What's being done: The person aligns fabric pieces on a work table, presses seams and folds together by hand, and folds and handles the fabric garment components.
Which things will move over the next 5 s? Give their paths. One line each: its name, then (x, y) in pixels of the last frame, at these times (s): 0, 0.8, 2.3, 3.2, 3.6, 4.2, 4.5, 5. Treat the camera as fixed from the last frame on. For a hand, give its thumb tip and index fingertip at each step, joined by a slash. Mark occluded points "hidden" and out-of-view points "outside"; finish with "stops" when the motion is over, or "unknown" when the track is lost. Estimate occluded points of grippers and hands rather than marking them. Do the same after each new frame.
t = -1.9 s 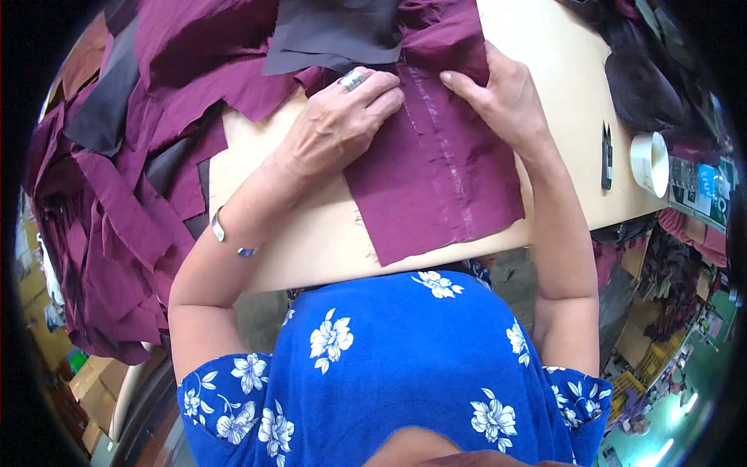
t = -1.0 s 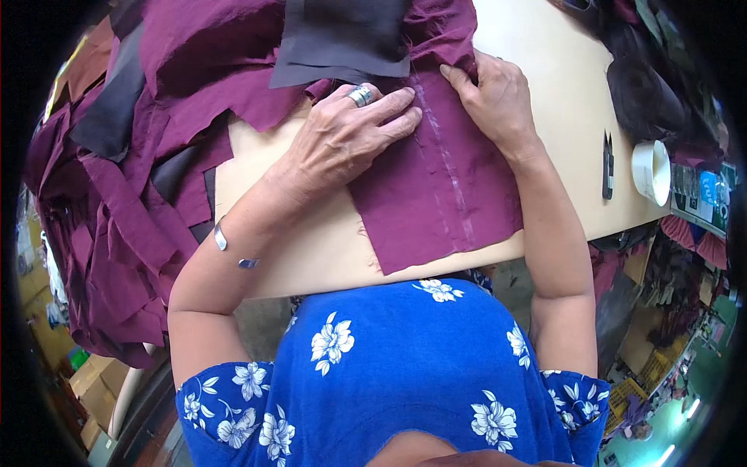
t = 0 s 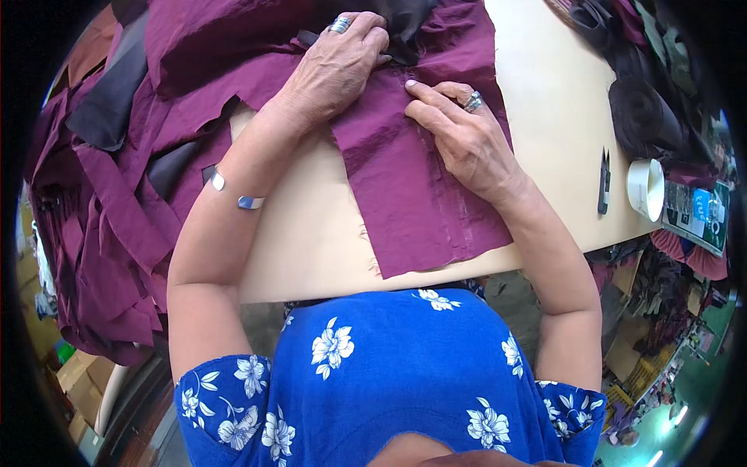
maroon garment piece with dark gray lining: (356, 93) (362, 92) (368, 77) (406, 94) (353, 70) (357, 72) (358, 75) (350, 82)
left hand: (387, 56)/(382, 42) (393, 50)/(386, 36) (381, 75)/(403, 60) (406, 247)/(420, 185) (411, 75)/(378, 69) (416, 85)/(410, 76) (434, 110)/(426, 89) (436, 132)/(427, 100)
right hand: (432, 124)/(414, 107) (424, 113)/(409, 94) (422, 116)/(402, 86) (582, 29)/outside (542, 53)/(534, 25) (478, 84)/(514, 16) (481, 88)/(526, 20) (474, 112)/(514, 39)

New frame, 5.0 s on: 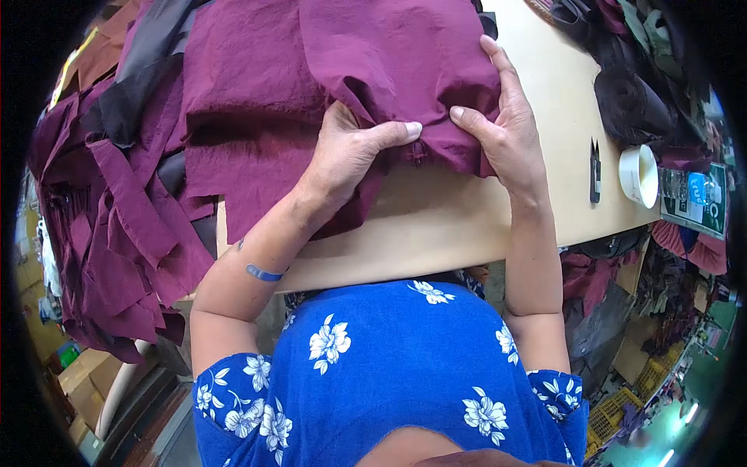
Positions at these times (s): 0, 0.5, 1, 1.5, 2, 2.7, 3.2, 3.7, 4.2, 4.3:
maroon garment piece with dark gray lining: (338, 88) (345, 106) (341, 115) (348, 124) (349, 120) (326, 127) (317, 127) (327, 125) (358, 93) (345, 35)
left hand: (417, 127)/(409, 99) (428, 179)/(413, 130) (412, 198)/(400, 139) (418, 206)/(409, 153) (411, 201)/(406, 163) (391, 184)/(399, 147) (382, 191)/(390, 170) (345, 192)/(308, 123) (385, 148)/(372, 109) (359, 53)/(349, 25)
right hand: (453, 108)/(487, 38) (456, 25)/outside (433, 34)/outside (463, 47)/(450, 9) (475, 42)/(461, 4) (428, 65)/(414, 27) (406, 120)/(417, 26) (470, 63)/(476, 3) (506, 11)/outside (553, 4)/outside

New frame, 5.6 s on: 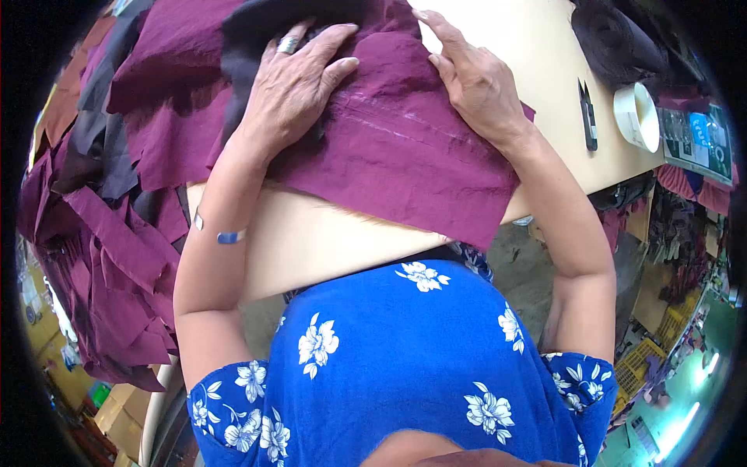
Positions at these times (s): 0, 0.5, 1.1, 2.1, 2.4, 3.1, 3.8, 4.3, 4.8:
maroon garment piece with dark gray lining: (327, 105) (313, 102) (317, 106) (318, 110) (317, 112) (318, 114) (319, 112) (313, 112) (310, 119)
left hand: (353, 62)/(348, 28) (395, 130)/(403, 115) (413, 128)/(408, 123) (420, 144)/(417, 127) (414, 139)/(415, 126) (425, 149)/(430, 143) (386, 141)/(401, 128) (383, 131)/(401, 109) (368, 180)/(395, 142)
right hand: (430, 60)/(418, 14) (428, 63)/(401, 19) (428, 66)/(401, 31) (426, 65)/(405, 24) (424, 63)/(403, 22) (423, 62)/(401, 21) (436, 60)/(412, 19) (436, 59)/(409, 19) (421, 74)/(412, 6)

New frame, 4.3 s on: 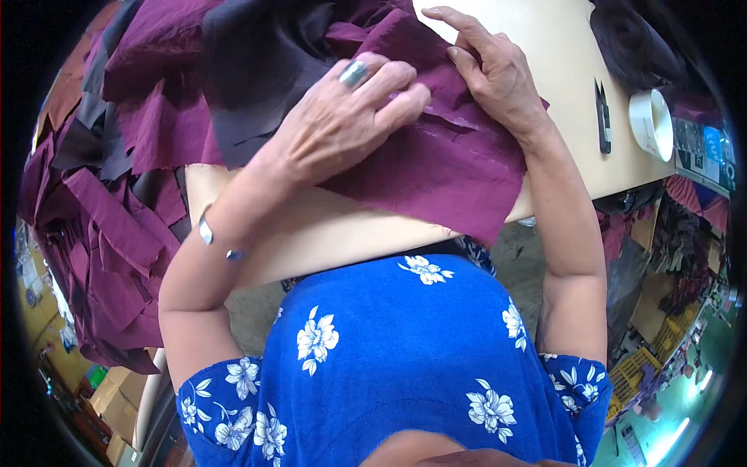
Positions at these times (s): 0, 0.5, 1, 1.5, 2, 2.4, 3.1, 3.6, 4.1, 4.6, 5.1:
left hand: (396, 117)/(417, 95) (377, 167)/(408, 129) (381, 172)/(408, 135) (377, 171)/(409, 135) (376, 161)/(411, 128) (370, 146)/(404, 103) (384, 163)/(422, 130) (376, 151)/(416, 113) (405, 170)/(439, 134) (408, 170)/(443, 141) (419, 165)/(448, 138)
right hand: (455, 46)/(429, 4) (439, 61)/outside (453, 63)/outside (456, 68)/outside (457, 71)/outside (455, 71)/(415, 0) (460, 65)/outside (461, 67)/outside (459, 68)/outside (481, 69)/outside (480, 70)/(444, 1)

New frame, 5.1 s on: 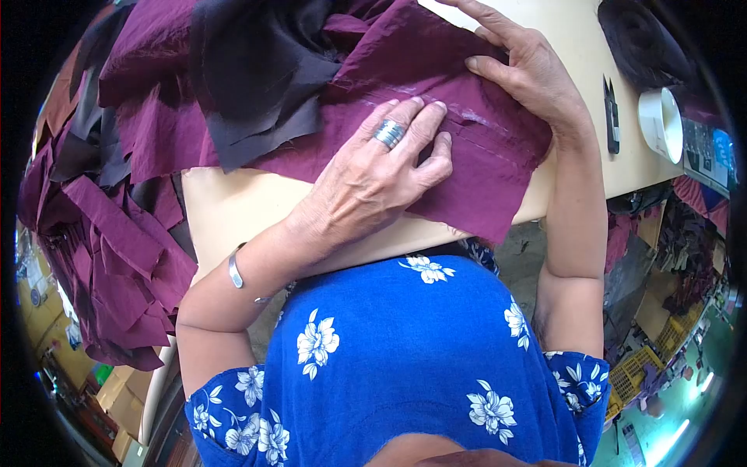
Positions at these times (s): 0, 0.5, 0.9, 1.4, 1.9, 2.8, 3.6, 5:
maroon garment piece with dark gray lining: (323, 99) (325, 99) (322, 100) (324, 100) (326, 100) (326, 93) (318, 93) (276, 82)
left hand: (417, 168)/(448, 140) (416, 176)/(451, 147) (420, 171)/(444, 153) (422, 180)/(447, 156) (437, 180)/(449, 158) (377, 149)/(383, 115) (429, 176)/(433, 124) (307, 64)/(312, 33)
right hand: (482, 66)/outside (486, 68)/outside (482, 66)/outside (486, 68)/(446, 1) (482, 60)/outside (493, 164)/(474, 118) (551, 123)/(536, 22) (465, 29)/outside

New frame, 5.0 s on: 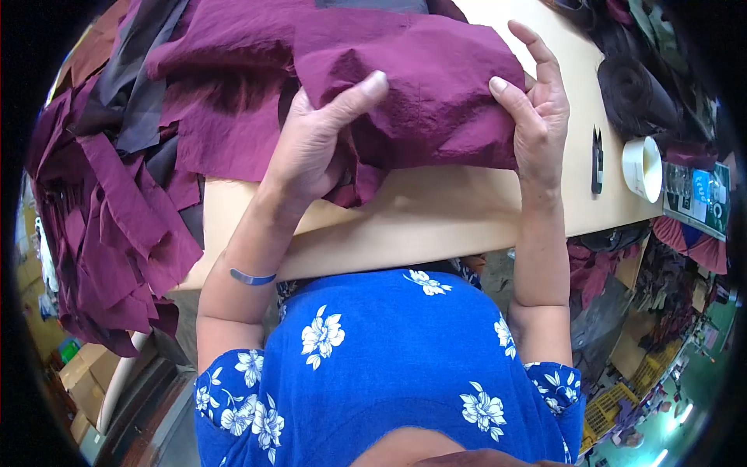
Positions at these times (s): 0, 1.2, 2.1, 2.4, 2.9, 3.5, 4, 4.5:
maroon garment piece with dark gray lining: (338, 93) (287, 77) (466, 108) (322, 55) (307, 124) (298, 126) (280, 124) (232, 146)
left hand: (377, 87)/(379, 61) (422, 239)/(431, 211) (387, 229)/(419, 202) (96, 92)/(102, 80) (283, 122)/(305, 90) (330, 97)/(332, 82) (144, 40)/(155, 33) (125, 133)/(120, 109)
right hand: (493, 83)/(508, 30) (447, 55)/(421, 0) unknown

